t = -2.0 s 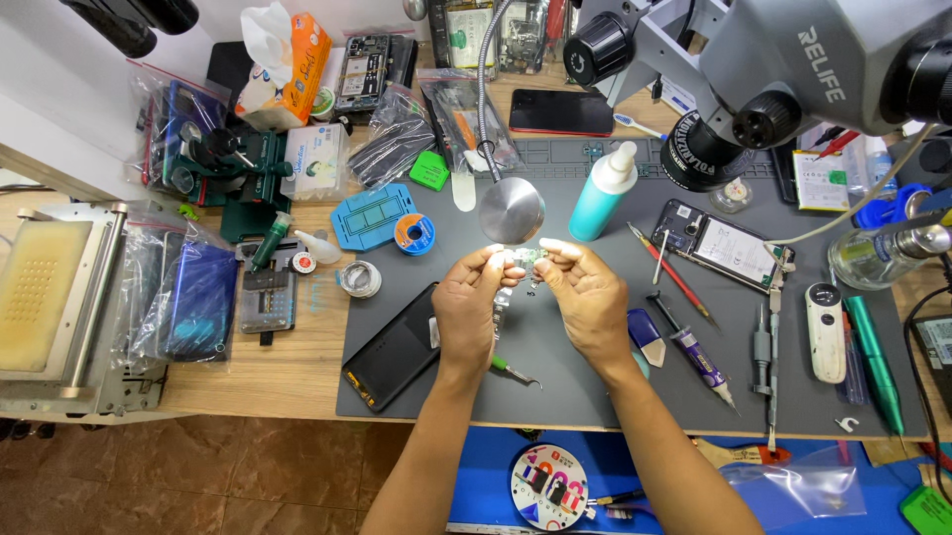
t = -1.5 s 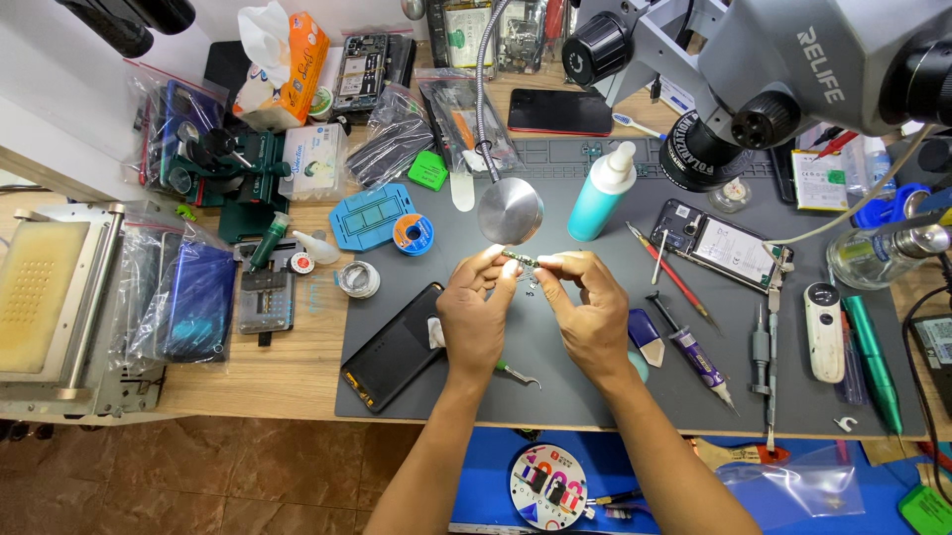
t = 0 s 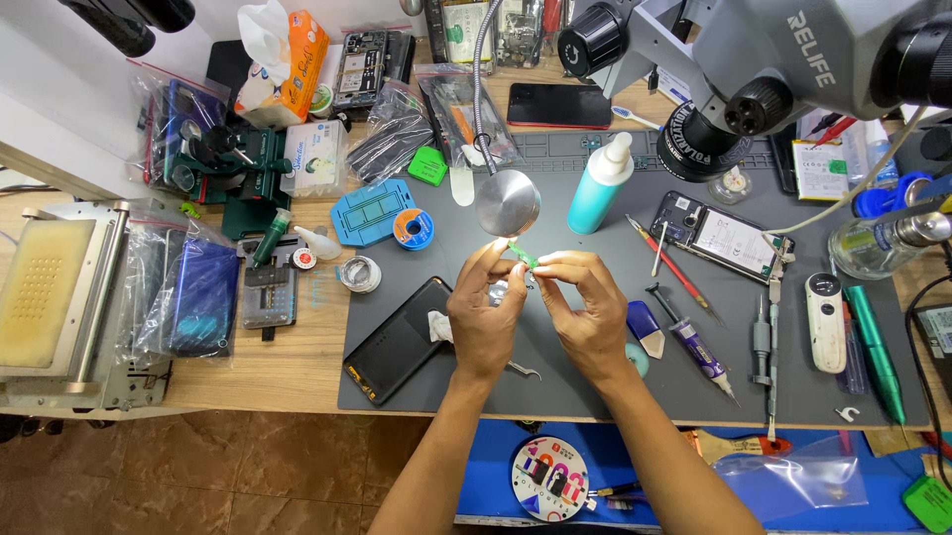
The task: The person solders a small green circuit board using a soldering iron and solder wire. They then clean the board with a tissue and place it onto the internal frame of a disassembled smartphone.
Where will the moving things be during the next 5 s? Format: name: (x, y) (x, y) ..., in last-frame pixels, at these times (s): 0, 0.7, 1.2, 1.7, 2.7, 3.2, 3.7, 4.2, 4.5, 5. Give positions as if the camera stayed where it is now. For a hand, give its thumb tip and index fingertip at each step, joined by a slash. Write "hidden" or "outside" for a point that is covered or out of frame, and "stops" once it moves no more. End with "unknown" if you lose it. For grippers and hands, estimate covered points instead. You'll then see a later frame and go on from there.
small green circuit board: (522, 257) (528, 267) (549, 335) (549, 335) (549, 335) (549, 335) (551, 339) (569, 302) (585, 297) (570, 310)
crumpled white tissue: (440, 327) (440, 327) (440, 327) (430, 303) (399, 312) stops
green-handled metal tool: (513, 367) (513, 367) (513, 367) (495, 356) (664, 347) (642, 309) stops
left hand: (521, 268)/(505, 239) (522, 274)/(511, 250) (463, 306)/(444, 279) (419, 312)/(410, 303) (493, 293)/(499, 275) (515, 254)/(521, 249) (525, 254)/(530, 246) (548, 264)/(541, 263) (545, 293)/(546, 278) (538, 307)/(534, 298)
right hand: (536, 273)/(537, 271) (546, 280)/(550, 261) (574, 330)/(574, 307) (492, 364)/(500, 352) (647, 349)/(656, 339) (578, 325)/(571, 318) (555, 343)/(560, 334) (585, 314)/(577, 300) (594, 315)/(592, 293) (586, 312)/(587, 295)

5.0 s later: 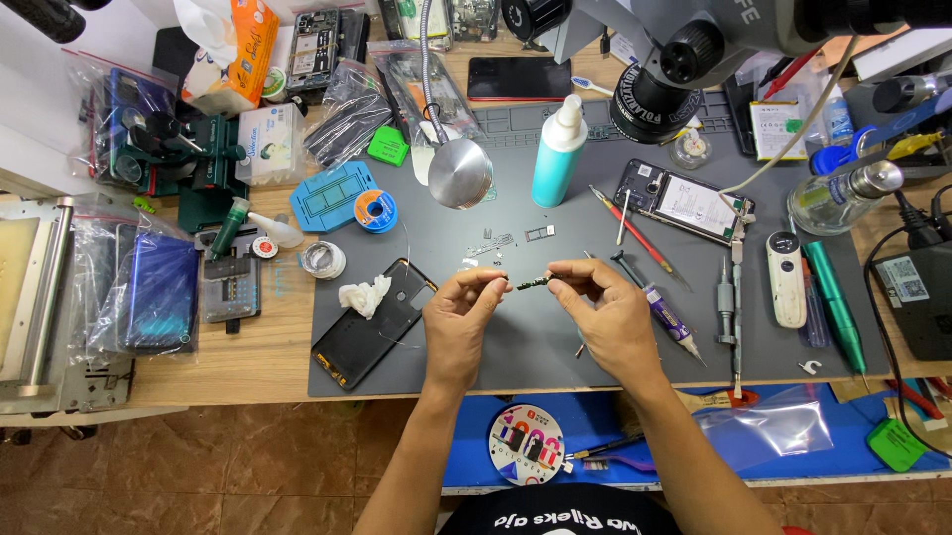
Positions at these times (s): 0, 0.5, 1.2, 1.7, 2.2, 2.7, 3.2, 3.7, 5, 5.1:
small green circuit board: (534, 282) (539, 289) (534, 296) (536, 296) (534, 297) (531, 300) (528, 303) (524, 308) (431, 274) (428, 271)
left hand: (502, 282)/(499, 273) (513, 291)/(515, 283) (522, 293)/(530, 291) (525, 300)/(532, 298) (529, 296)/(532, 286) (538, 306)/(533, 290) (535, 312)/(525, 293) (508, 300)/(520, 296) (428, 280)/(433, 279) (422, 278)/(428, 277)
right hand: (550, 283)/(550, 267) (547, 291)/(547, 259) (537, 292)/(529, 273) (539, 294)/(527, 277) (541, 298)/(539, 280) (545, 296)/(545, 282) (543, 303)/(540, 288) (540, 309)/(534, 294) (495, 236)/(493, 233) (488, 235)/(491, 234)

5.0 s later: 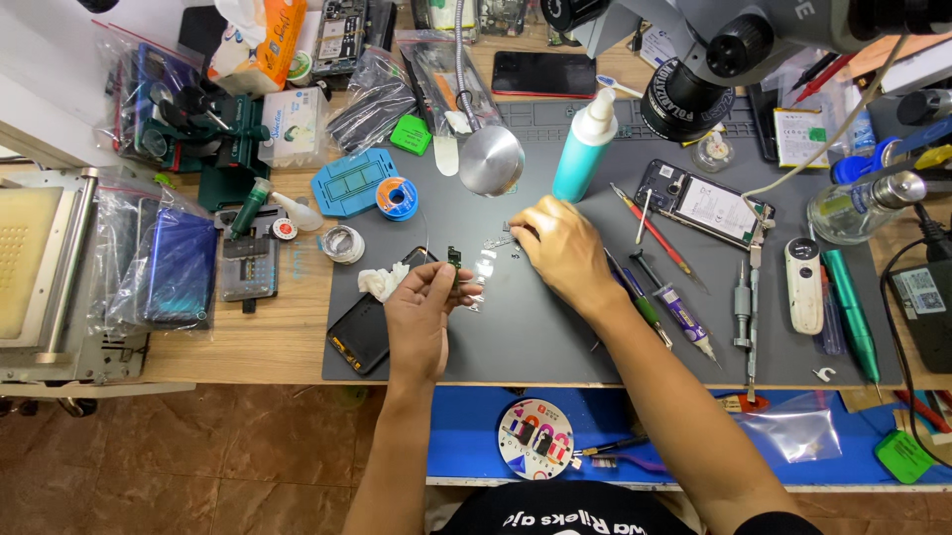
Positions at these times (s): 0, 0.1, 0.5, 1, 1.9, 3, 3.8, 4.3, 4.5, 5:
small green circuit board: (454, 263) (451, 260) (456, 259) (522, 284) (519, 280) (530, 290) (534, 291) (536, 294) (533, 300) (535, 310)
left hand: (451, 269)/(455, 268) (445, 267)/(450, 266) (448, 266)/(454, 256) (524, 294)/(512, 272) (519, 296)/(529, 281) (533, 300)/(537, 300) (533, 308)/(533, 283) (535, 306)/(536, 288) (527, 301)/(533, 291) (532, 299)/(539, 297)
right hand: (517, 230)/(515, 226) (509, 229)/(512, 228) (515, 238)/(526, 239) (562, 288)/(553, 280) (554, 286)/(547, 288) (539, 314)/(539, 287) (539, 299)/(540, 292) (539, 294)/(542, 291) (539, 297)/(542, 292) (548, 295)/(542, 294)

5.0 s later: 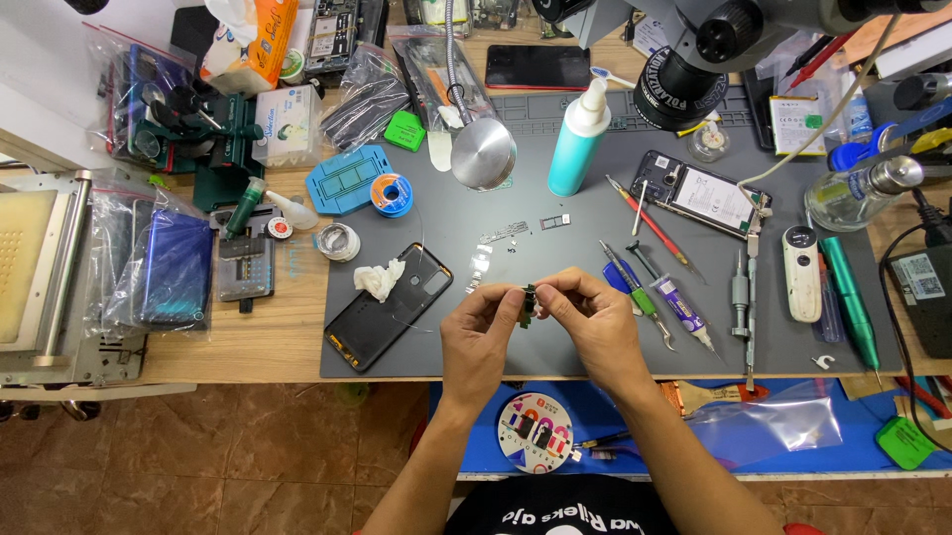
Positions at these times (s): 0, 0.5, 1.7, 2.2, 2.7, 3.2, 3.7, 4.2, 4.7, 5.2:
left hand: (525, 291)/(532, 289) (520, 290)/(523, 285) (518, 295)/(521, 286) (519, 291)/(519, 280) (527, 305)/(529, 287) (529, 306)/(534, 287) (531, 305)/(534, 286) (531, 302)/(530, 285) (523, 296)/(525, 282) (539, 305)/(537, 288)
right hand: (541, 288)/(535, 287) (527, 299)/(532, 289) (536, 306)/(538, 309) (537, 299)/(541, 291) (539, 298)/(537, 288) (552, 298)/(552, 285) (547, 302)/(533, 301) (549, 307)/(532, 301) (542, 306)/(546, 294) (545, 302)/(542, 295)

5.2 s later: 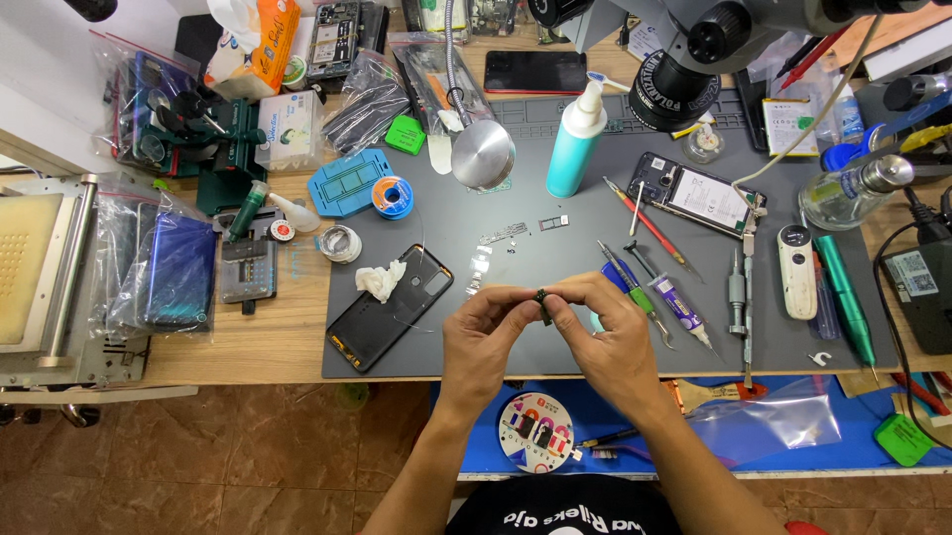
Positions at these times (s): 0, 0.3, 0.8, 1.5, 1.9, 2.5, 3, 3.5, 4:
small green circuit board: (543, 306) (546, 309) (529, 299) (525, 295) (521, 291) (524, 284) (534, 293) (533, 298) (525, 293)
left hand: (540, 303)/(537, 286) (543, 313)/(542, 290) (528, 304)/(526, 273) (517, 295)/(519, 287) (510, 290)/(514, 293) (504, 285)/(514, 285) (527, 294)/(530, 296) (525, 296)/(531, 294) (516, 292)/(523, 290)
right hand: (546, 300)/(542, 293) (547, 300)/(542, 306) (541, 312)/(540, 314) (545, 306)/(545, 306) (541, 304)/(541, 292) (547, 294)/(544, 290) (559, 302)/(555, 297) (691, 220)/(707, 172) (702, 224)/(708, 167)

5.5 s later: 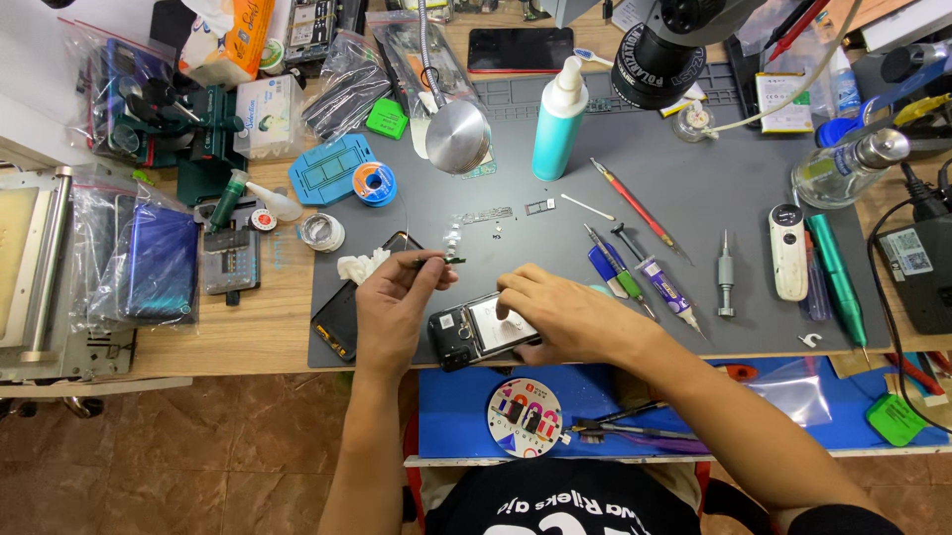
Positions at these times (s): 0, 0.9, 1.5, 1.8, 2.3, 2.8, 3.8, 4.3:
small green circuit board: (451, 260) (486, 261) (534, 283) (540, 287) (558, 281) (554, 283) (542, 288) (538, 287)
green-handled metal tool: (626, 281) (632, 260) (669, 237) stops
blue pry tool: (608, 266) (617, 247) (638, 228) stops
round teal disc: (601, 291) (620, 287) (641, 259) stops
small black screwdriver: (629, 242) (632, 223) (701, 207) stops
left hand: (436, 262)/(440, 254) (463, 270)/(478, 254) (534, 315)/(526, 274) (543, 318)/(535, 275) (513, 294)/(533, 270) (537, 289)/(534, 289) (524, 289)/(523, 289) (527, 290)/(527, 291)
right hand: (526, 351)/(508, 315) (600, 290)/(610, 274) (558, 271)/(547, 253) (548, 281)/(546, 255) (567, 279)/(557, 261) (560, 277)/(552, 263) (554, 283)/(544, 271) (550, 284)/(542, 277)

